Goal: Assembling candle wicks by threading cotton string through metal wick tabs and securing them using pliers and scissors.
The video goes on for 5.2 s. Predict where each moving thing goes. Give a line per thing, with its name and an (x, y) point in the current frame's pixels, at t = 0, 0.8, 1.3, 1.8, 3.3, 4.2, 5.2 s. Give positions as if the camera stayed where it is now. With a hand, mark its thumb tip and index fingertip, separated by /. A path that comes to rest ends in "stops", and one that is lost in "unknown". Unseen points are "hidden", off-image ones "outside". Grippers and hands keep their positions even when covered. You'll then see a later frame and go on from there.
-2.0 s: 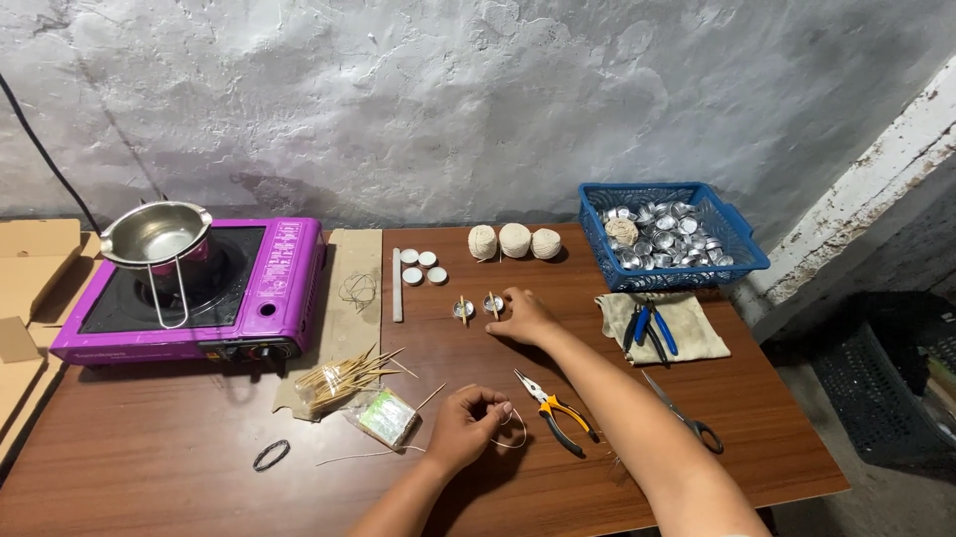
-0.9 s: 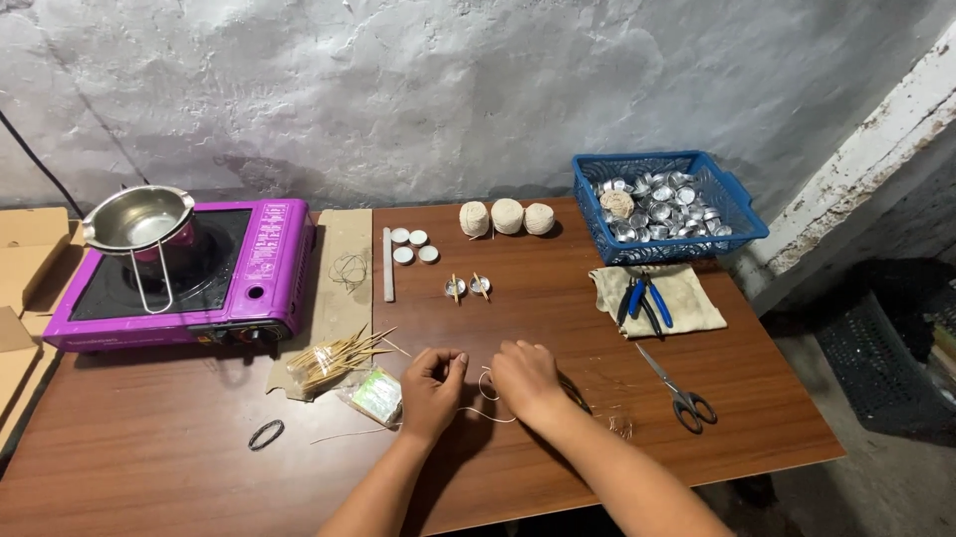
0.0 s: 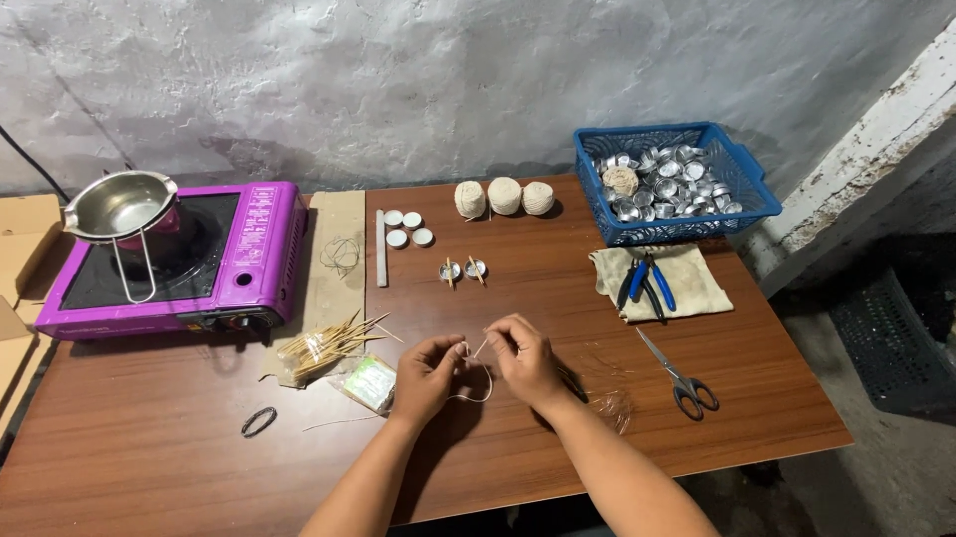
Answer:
white cotton wick string: (478, 391) (469, 388) (464, 386) (466, 384) (447, 396) (457, 387) (471, 376)
left hand: (465, 346)/(466, 338) (468, 357)/(480, 340) (455, 340)/(468, 350) (453, 339)/(463, 362) (364, 323)/(359, 316) (450, 325)/(450, 318) (475, 351)/(477, 342)
right hand: (489, 332)/(487, 337) (477, 350)/(472, 340) (471, 359)/(465, 344) (474, 352)/(471, 351) (476, 354)/(473, 354) (484, 339)/(480, 340) (484, 335)/(483, 333)

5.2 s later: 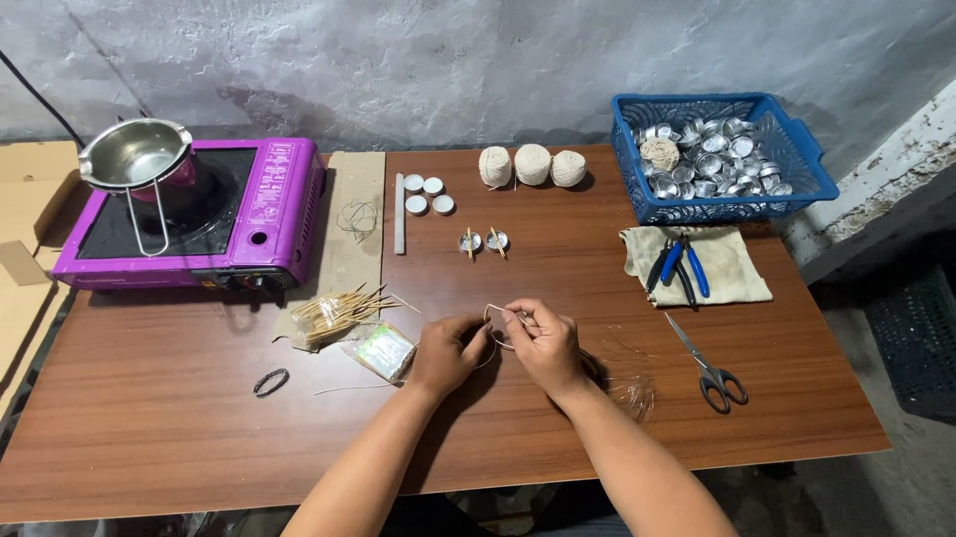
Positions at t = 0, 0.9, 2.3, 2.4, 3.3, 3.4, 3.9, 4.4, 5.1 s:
left hand: (492, 330)/(495, 320) (490, 331)/(489, 318) (496, 334)/(492, 324) (497, 337)/(491, 323) (491, 341)/(491, 341) stops
right hand: (504, 314)/(503, 312) (502, 318)/(502, 316) (490, 324)/(486, 320) (489, 321)/(484, 316) (479, 327)/(474, 325) (483, 332)/(478, 329) (488, 332)/(484, 326) (493, 321)/(483, 327) (491, 320)/(485, 328)

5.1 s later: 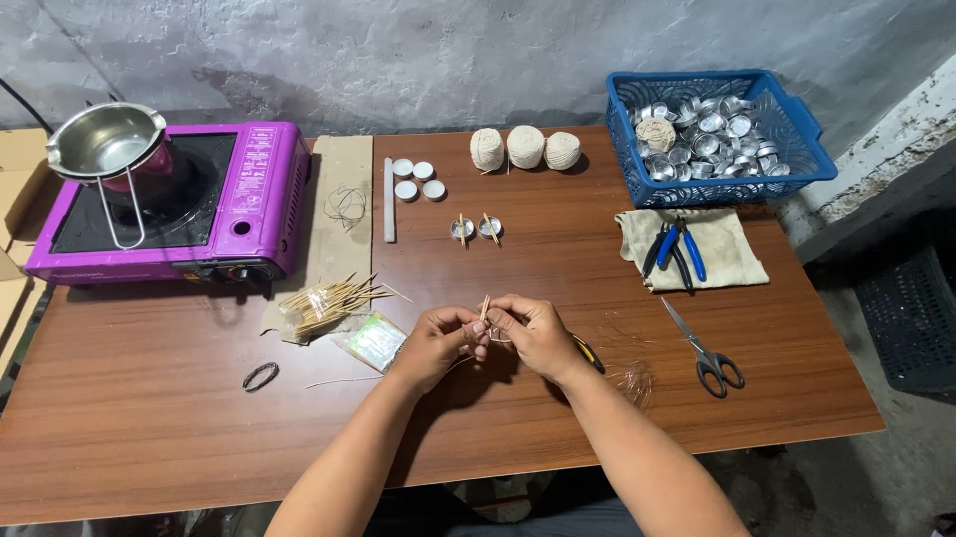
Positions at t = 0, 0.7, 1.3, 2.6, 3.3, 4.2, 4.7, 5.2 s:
small wooden stick: (484, 312) (483, 309) (480, 311) (483, 314) (487, 314) (499, 321) (497, 335) (505, 335)
coil of thin wire: (633, 382) (633, 382) (633, 382) (632, 393) (606, 397) (588, 407) (584, 404) (585, 420)
left hand: (487, 322)/(488, 325) (484, 320)/(487, 321) (483, 321)/(485, 324) (487, 325)/(488, 328) (491, 325)/(492, 326) (499, 333)/(500, 331) (500, 340)/(501, 340) (502, 347)/(503, 347)
right hand: (485, 309)/(479, 316) (487, 309)/(481, 304) (504, 307)/(500, 289) (676, 318)/(664, 307) (545, 308)/(537, 300) (506, 317)/(502, 309) (506, 331)/(493, 327) (506, 338)/(501, 331)

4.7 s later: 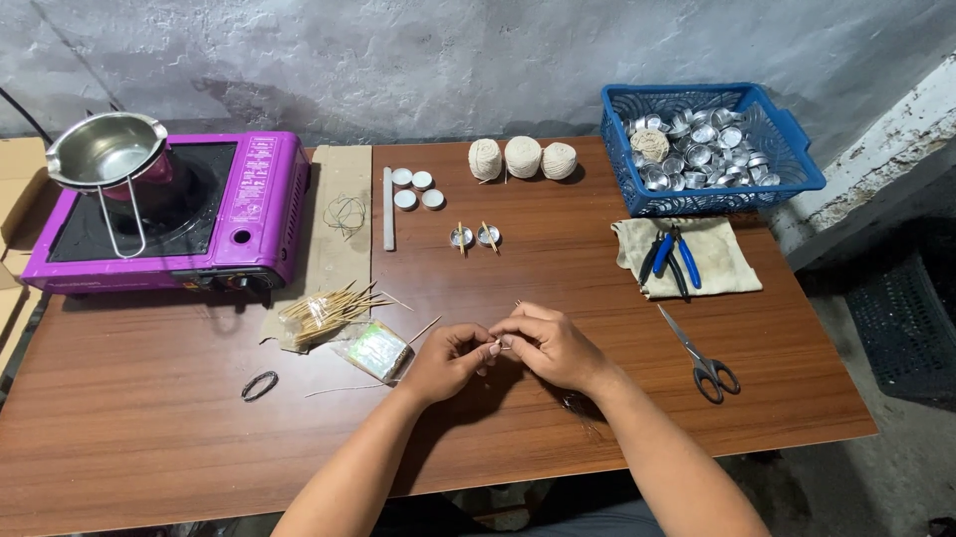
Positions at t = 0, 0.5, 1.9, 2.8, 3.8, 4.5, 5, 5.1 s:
small wooden stick: (496, 343) (504, 343) (506, 346) (499, 336) (482, 321) (486, 326) stops
coil of thin wire: (583, 410) (584, 427) (575, 435) (569, 435) (551, 432) stops
left hand: (498, 348)/(500, 348) (501, 354)/(502, 354) (502, 352)/(503, 353) (494, 341)/(498, 335) (481, 326)/(482, 322) (484, 335)/(485, 334) stops
right hand: (505, 338)/(492, 335) (505, 345)/(500, 338) (512, 344)/(514, 347) (511, 340)/(503, 339) (563, 371)/(560, 329) (703, 387)/(699, 356) stops

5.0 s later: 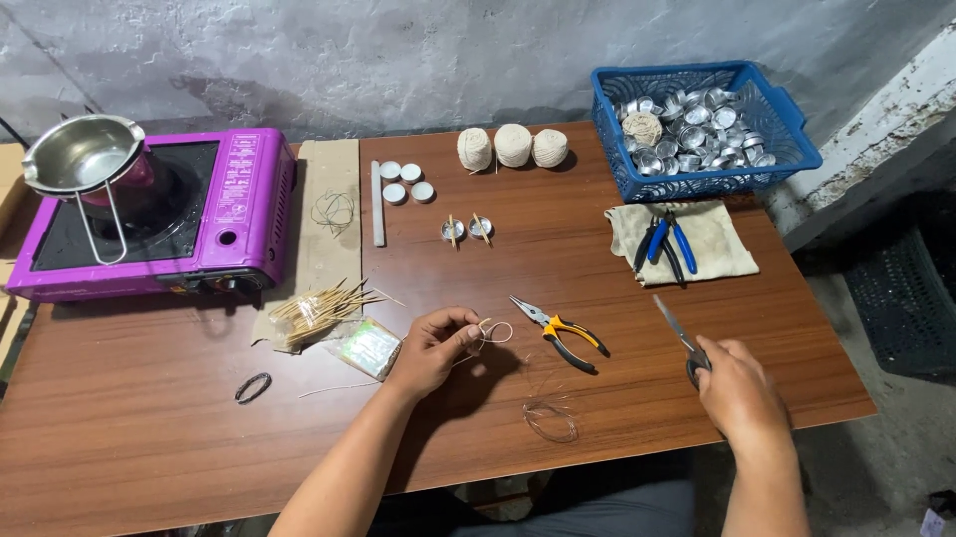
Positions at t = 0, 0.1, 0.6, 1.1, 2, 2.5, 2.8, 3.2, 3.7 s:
black-handled scissors: (695, 352) (696, 352) (592, 389) (517, 396) (516, 393) (575, 381) (672, 339) (679, 343) (681, 345)
small wooden stick: (481, 324) (481, 323) (483, 324) (482, 325) (483, 326) (473, 316) (470, 311) stops
left hand: (479, 331)/(481, 333) (479, 331)/(482, 332) (480, 331)/(482, 333) (479, 330)/(482, 327) (479, 331)/(482, 331) (471, 323)/(474, 321) (467, 320)/(469, 316) stops
right hand: (701, 371)/(701, 338) (701, 371)/(699, 345) (601, 431)/(573, 377) (518, 421)/(499, 400) (514, 418)/(500, 397) (585, 423)/(553, 381) (657, 354)/(672, 342) (682, 361)/(678, 350) (581, 413)/(503, 338)

